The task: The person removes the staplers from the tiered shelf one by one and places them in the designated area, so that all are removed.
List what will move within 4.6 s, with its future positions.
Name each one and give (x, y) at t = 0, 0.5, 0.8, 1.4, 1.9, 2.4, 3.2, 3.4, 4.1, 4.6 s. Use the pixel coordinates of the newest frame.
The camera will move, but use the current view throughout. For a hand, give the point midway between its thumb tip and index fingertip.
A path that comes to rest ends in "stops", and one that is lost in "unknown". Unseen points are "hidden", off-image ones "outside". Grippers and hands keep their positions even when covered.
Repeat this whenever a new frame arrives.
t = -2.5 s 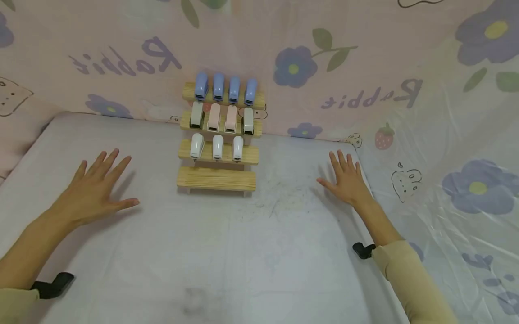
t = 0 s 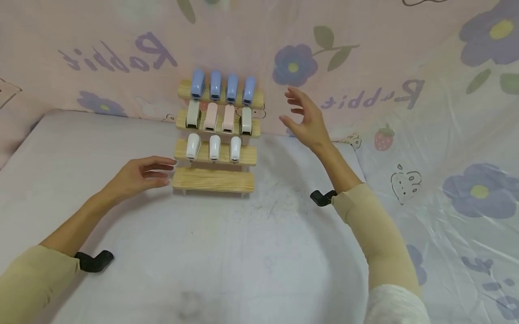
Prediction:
blue mini stapler: (249, 90) (249, 90) (249, 90) (249, 90) (249, 89) (254, 90) (268, 95) (274, 101) (280, 115) (278, 125)
left hand: (172, 172) (180, 175) (183, 179) (187, 180) (188, 180) stops
right hand: (288, 102) (274, 93) (264, 90) (253, 86) (250, 88) (255, 89) (271, 94) (275, 100) (283, 113) (281, 124)

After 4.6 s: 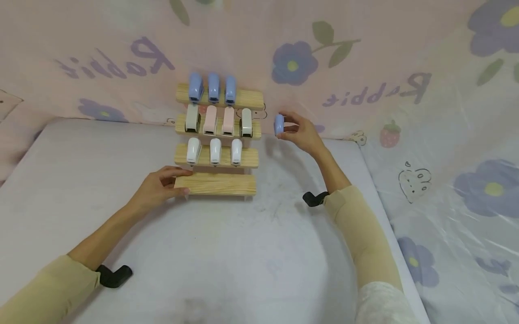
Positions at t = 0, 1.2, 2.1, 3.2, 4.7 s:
blue mini stapler: (279, 125) (278, 138) (276, 143) stops
right hand: (282, 124) (280, 136) (278, 142) (284, 129) (273, 96)

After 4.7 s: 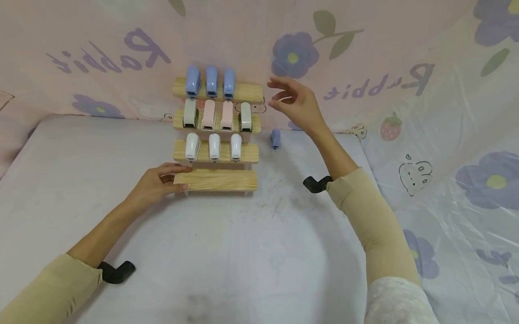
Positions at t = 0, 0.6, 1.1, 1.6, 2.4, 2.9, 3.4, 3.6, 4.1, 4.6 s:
blue mini stapler: (229, 84) (229, 84) (229, 84) (229, 84) (228, 82) (232, 82) (239, 81) (244, 81) (256, 85) (267, 89)
right hand: (272, 90) (258, 84) (246, 82) (238, 81) (229, 80) (234, 79) (242, 78) (246, 79) (259, 82) (271, 87)

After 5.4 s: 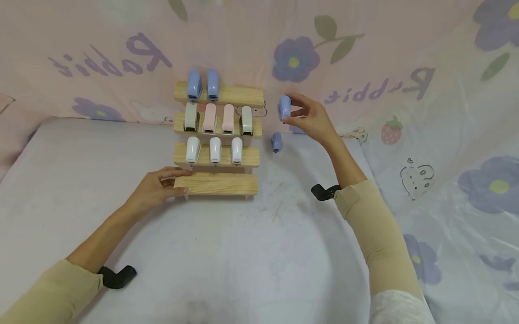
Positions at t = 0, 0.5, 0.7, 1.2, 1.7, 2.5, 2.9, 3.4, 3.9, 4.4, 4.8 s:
blue mini stapler: (285, 108) (292, 119) (293, 123) (291, 134) (289, 138) (283, 142) stops
right hand: (288, 106) (296, 117) (297, 121) (296, 133) (294, 138) (289, 141) (288, 141) (291, 138) (294, 133) (292, 126) (285, 115)

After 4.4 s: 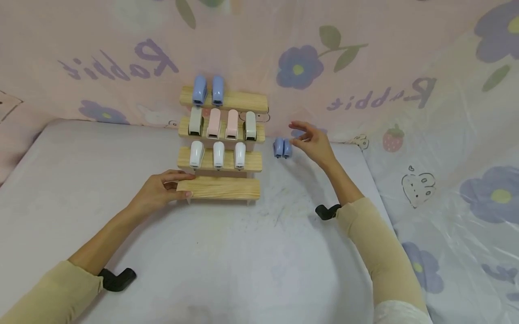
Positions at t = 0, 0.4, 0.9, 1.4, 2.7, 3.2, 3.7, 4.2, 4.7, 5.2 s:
blue mini stapler: (217, 91) (217, 91) (217, 91) (217, 91) (217, 91) (218, 90) (218, 89) (224, 88) (233, 88) (249, 90)
right hand: (295, 131) (288, 120) (276, 104) (262, 94) (228, 87) (221, 85) (219, 88) (225, 85) (235, 84) (250, 86)

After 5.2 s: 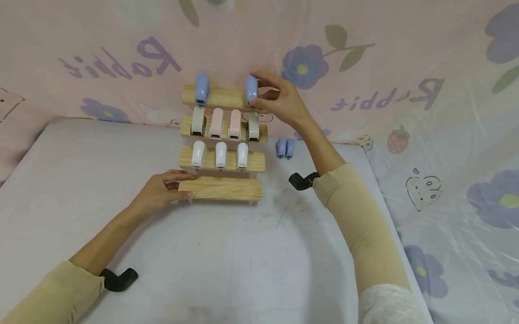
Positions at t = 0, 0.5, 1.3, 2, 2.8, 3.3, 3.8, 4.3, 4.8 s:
blue mini stapler: (252, 89) (263, 93) (280, 106) (290, 125) (298, 142) (300, 145) (299, 149) stops
right hand: (254, 86) (266, 91) (284, 104) (294, 124) (302, 140) (305, 143) stops

